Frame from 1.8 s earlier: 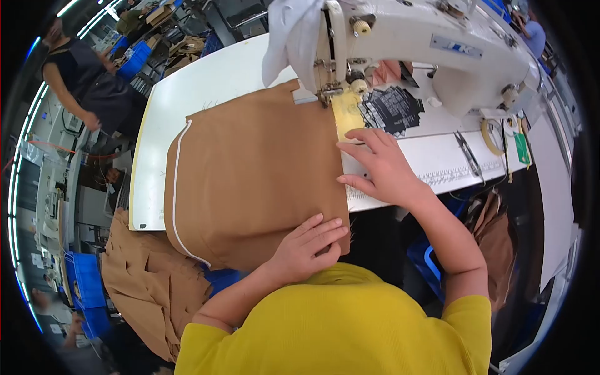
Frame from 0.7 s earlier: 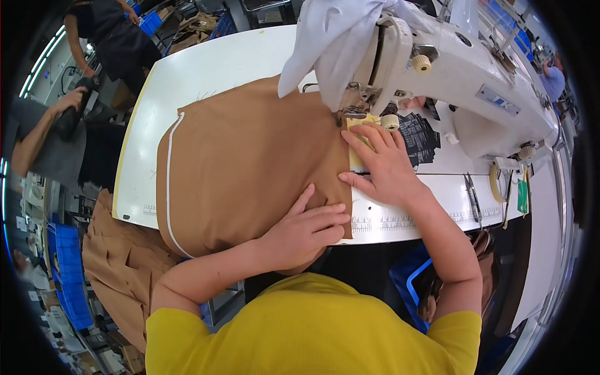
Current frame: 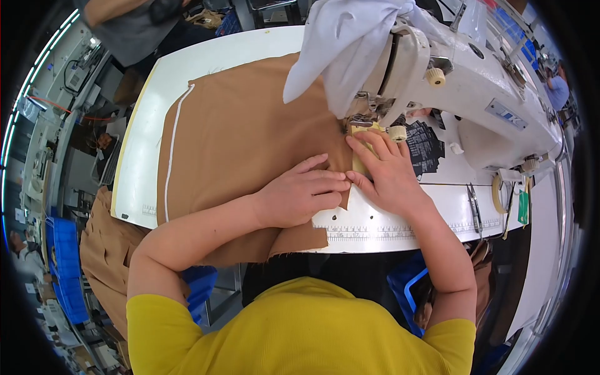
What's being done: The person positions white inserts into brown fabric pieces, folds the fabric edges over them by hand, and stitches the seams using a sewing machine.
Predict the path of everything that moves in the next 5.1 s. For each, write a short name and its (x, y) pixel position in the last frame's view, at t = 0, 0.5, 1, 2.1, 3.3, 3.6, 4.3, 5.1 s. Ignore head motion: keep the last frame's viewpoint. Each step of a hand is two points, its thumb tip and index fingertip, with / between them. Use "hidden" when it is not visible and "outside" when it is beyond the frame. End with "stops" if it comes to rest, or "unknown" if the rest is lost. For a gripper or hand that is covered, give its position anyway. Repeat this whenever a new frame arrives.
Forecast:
brown fabric piece with white trim: (251, 152) (256, 133) (254, 135) (248, 114) (235, 112) (208, 119) (202, 153) (197, 214)
left hand: (324, 202)/(327, 204) (331, 171)/(337, 167) (333, 176)/(338, 171) (330, 131)/(335, 129) (325, 134)/(331, 116) (286, 124)/(285, 98) (156, 238)/(156, 223) (267, 117)/(263, 109)
right hand: (351, 173)/(353, 139) (360, 167)/(355, 139) (362, 180)/(357, 166) (372, 151)/(379, 134) (374, 146)/(385, 154) (310, 210)/(300, 184) (268, 227)/(256, 169) (271, 307)/(279, 296)

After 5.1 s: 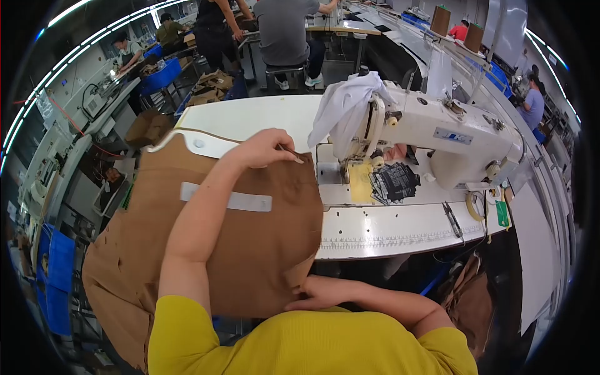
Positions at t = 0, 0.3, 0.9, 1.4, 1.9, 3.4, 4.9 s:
brown fabric piece with white trim: (234, 225) (268, 219) (277, 216) (280, 219) (273, 221) (272, 217) (282, 215)
left hand: (292, 158)/(289, 153) (328, 189)/(318, 182) (328, 187)/(325, 186) (335, 190)/(331, 189) (334, 195)/(330, 193) (337, 191)/(335, 190) (340, 192)/(338, 184)
right hand: (291, 309)/(295, 303) (361, 220)/(363, 221) (343, 194)/(342, 191) (344, 190)/(344, 190) (345, 195)/(345, 194) (347, 203)/(343, 189) (350, 192)/(352, 187)

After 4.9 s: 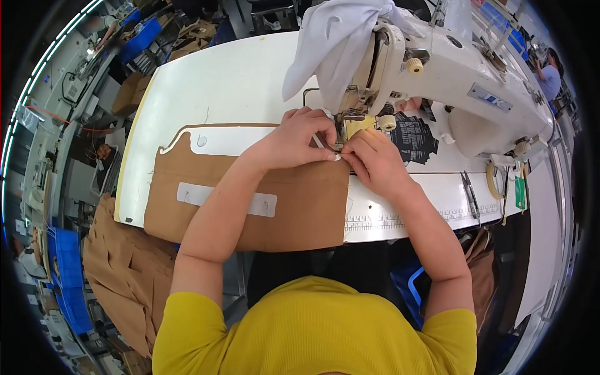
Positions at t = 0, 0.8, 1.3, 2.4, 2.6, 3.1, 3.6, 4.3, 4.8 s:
left hand: (334, 157)/(331, 146) (329, 166)/(321, 160) (337, 163)/(326, 159) (334, 163)/(330, 159) (335, 161)/(330, 158) (335, 163)/(328, 162) (333, 151)/(327, 150) (334, 155)/(332, 150) (335, 156)/(331, 154)
right hand: (347, 157)/(350, 152) (349, 162)/(347, 158) (348, 155)/(349, 155) (363, 150)/(362, 150) (379, 177)/(372, 175) (345, 170)/(340, 175) (346, 158)/(340, 150) (346, 161)/(341, 156) (350, 164)/(346, 159)

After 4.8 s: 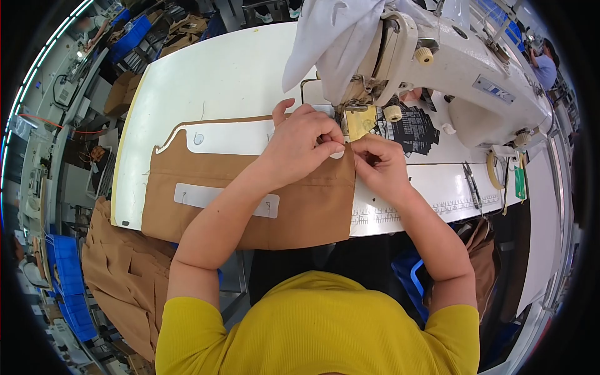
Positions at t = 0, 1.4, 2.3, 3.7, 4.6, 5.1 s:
left hand: (338, 148)/(334, 146) (338, 150)/(334, 149) (329, 132)/(322, 127) (335, 145)/(331, 139) (342, 155)/(335, 152) (341, 158)/(337, 154)
right hand: (353, 156)/(349, 151) (348, 148)/(352, 145) (336, 173)/(349, 175) (346, 169)/(350, 162) (350, 153)/(354, 150) (349, 155)/(352, 150)

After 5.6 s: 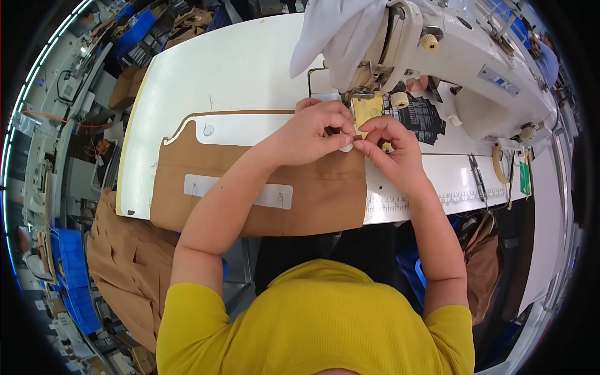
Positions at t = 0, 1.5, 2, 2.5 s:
left hand: (348, 143)/(345, 142) (339, 126)/(337, 125) (343, 132)/(342, 132) (342, 131)/(341, 134)
right hand: (355, 146)/(361, 134) (356, 184)/(365, 176) (359, 135)/(358, 120) (356, 137)/(362, 129)

